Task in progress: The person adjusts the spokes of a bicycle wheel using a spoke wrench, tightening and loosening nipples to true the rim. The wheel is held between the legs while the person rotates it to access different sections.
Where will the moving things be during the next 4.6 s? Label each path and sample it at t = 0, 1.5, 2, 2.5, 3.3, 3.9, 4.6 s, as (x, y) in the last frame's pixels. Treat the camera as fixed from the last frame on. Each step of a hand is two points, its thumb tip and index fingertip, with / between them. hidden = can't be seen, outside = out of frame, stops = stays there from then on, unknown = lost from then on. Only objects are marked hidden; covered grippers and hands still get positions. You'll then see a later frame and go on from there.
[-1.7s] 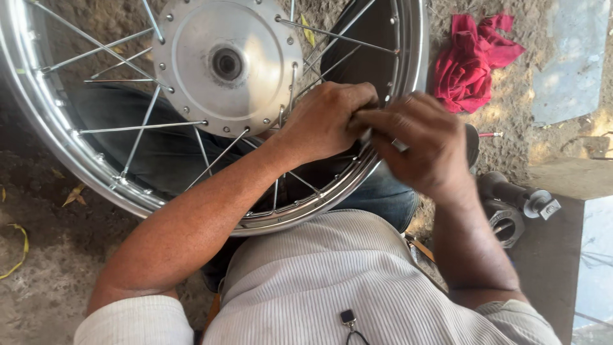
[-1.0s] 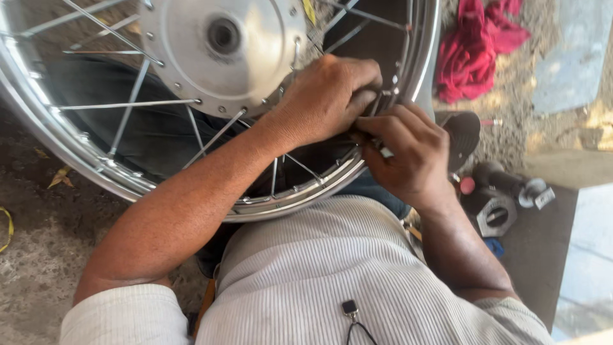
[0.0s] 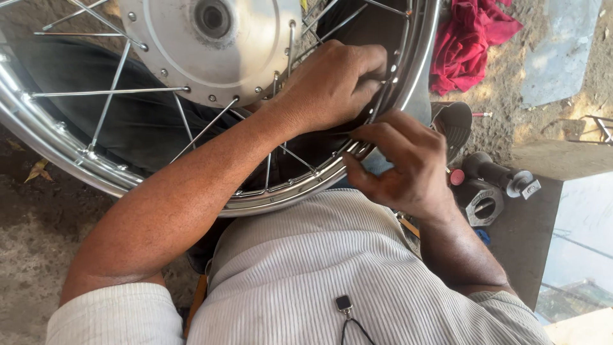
metal spoke wrench: (372, 117) (420, 55) (370, 113) (420, 62) (406, 73) (417, 72) (377, 115)
left hand: (375, 83)/(375, 79) (378, 90)/(378, 80) (373, 85)/(376, 81) (377, 89)/(377, 86) (365, 94)/(363, 87) (383, 90)/(382, 87) (370, 84)/(370, 80)
right hand: (359, 150)/(364, 137) (460, 6)/(421, 26) (334, 153)/(354, 135) (460, 18)/(437, 43) (453, 35)/(422, 46) (463, 32)/(436, 46) (353, 164)/(367, 148)

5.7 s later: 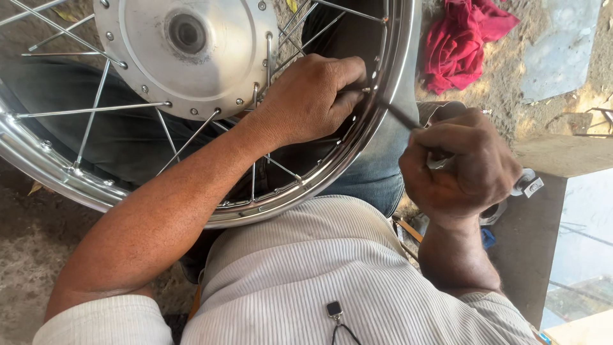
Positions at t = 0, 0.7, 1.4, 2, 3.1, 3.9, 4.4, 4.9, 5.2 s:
chrome spoked wheel: (187, 34) (191, 35) (191, 35) (191, 39) (188, 35) (207, 50) (203, 38) (216, 35) (206, 31)
metal spoke wrench: (407, 122) (354, 126) (392, 64) (352, 121) (370, 128) (397, 66) (401, 78) (405, 88) (408, 94)
left hand: (361, 96)/(355, 92) (359, 96)/(355, 91) (360, 96)/(354, 96) (351, 92)/(355, 89) (352, 99)/(350, 97) (336, 64)/(337, 62) (275, 133)/(265, 137) (342, 136)/(342, 115) (347, 139)/(333, 128)
right hand: (423, 126)/(431, 132) (326, 174)/(345, 150) (417, 27)/(406, 30) (325, 167)/(343, 150) (356, 169)/(374, 167) (407, 10)/(402, 29) (372, 36)/(398, 65) (387, 50)/(401, 66) (418, 49)/(429, 71)

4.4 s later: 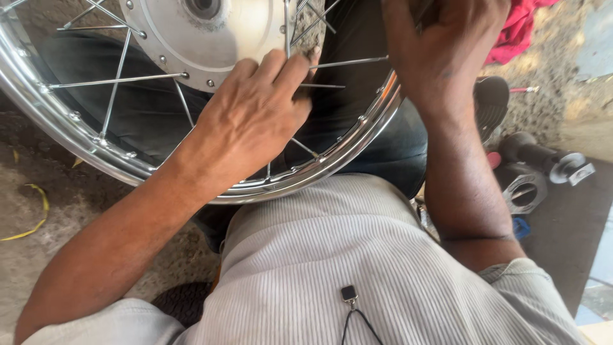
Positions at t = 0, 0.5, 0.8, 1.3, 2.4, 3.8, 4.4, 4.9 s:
chrome spoked wheel: (203, 8) (216, 3) outside (209, 15) (199, 65) (193, 82) (235, 62) (214, 36)
metal spoke wrench: (427, 42) (432, 55) (435, 62) hidden hidden (424, 57) (434, 52) (433, 60)
left hand: (286, 111)/(276, 115) (359, 112)/(359, 90) (365, 116)/(349, 105) (356, 102)/(340, 95) (357, 66)/(322, 75) (343, 117)/(312, 92) (294, 127)/(293, 109) (350, 86)/(338, 98)
right hand: outside/(423, 27) (411, 10)/(427, 29) (449, 6)/(462, 33) (394, 75)/(412, 68) (386, 62)/(394, 59) (391, 62)/(401, 59) (400, 68)/(408, 61) (401, 68)/(405, 63)

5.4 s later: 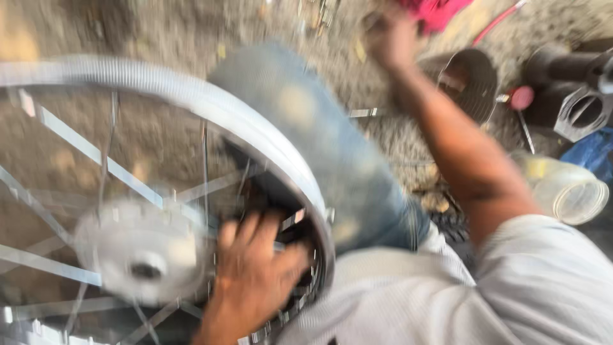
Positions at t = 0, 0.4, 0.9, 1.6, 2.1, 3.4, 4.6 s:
chrome spoked wheel: (146, 259) (140, 235) (79, 235) (117, 258) (142, 246) (153, 248) (152, 246)
metal spoke wrench: hidden hidden hidden (314, 260) (314, 253) (317, 239) (311, 249)
left hand: (309, 262)/(308, 250) (310, 259)/(318, 237) (270, 228)/(275, 232) (248, 243)/(256, 229) (256, 250)/(250, 239) (251, 245)/(245, 234) (253, 243)/(253, 236)
right hand: (368, 14)/(363, 12) (335, 30)/(341, 23) (367, 29)/(382, 47) (294, 242)/(287, 241) (299, 236)/(298, 238) (293, 235)/(292, 221) (291, 232)/(288, 233)

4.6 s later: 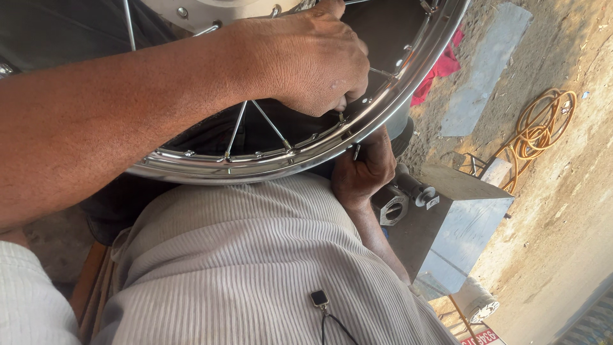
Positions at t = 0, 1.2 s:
left hand: (331, 106)/(325, 104) (335, 117)/(337, 111)

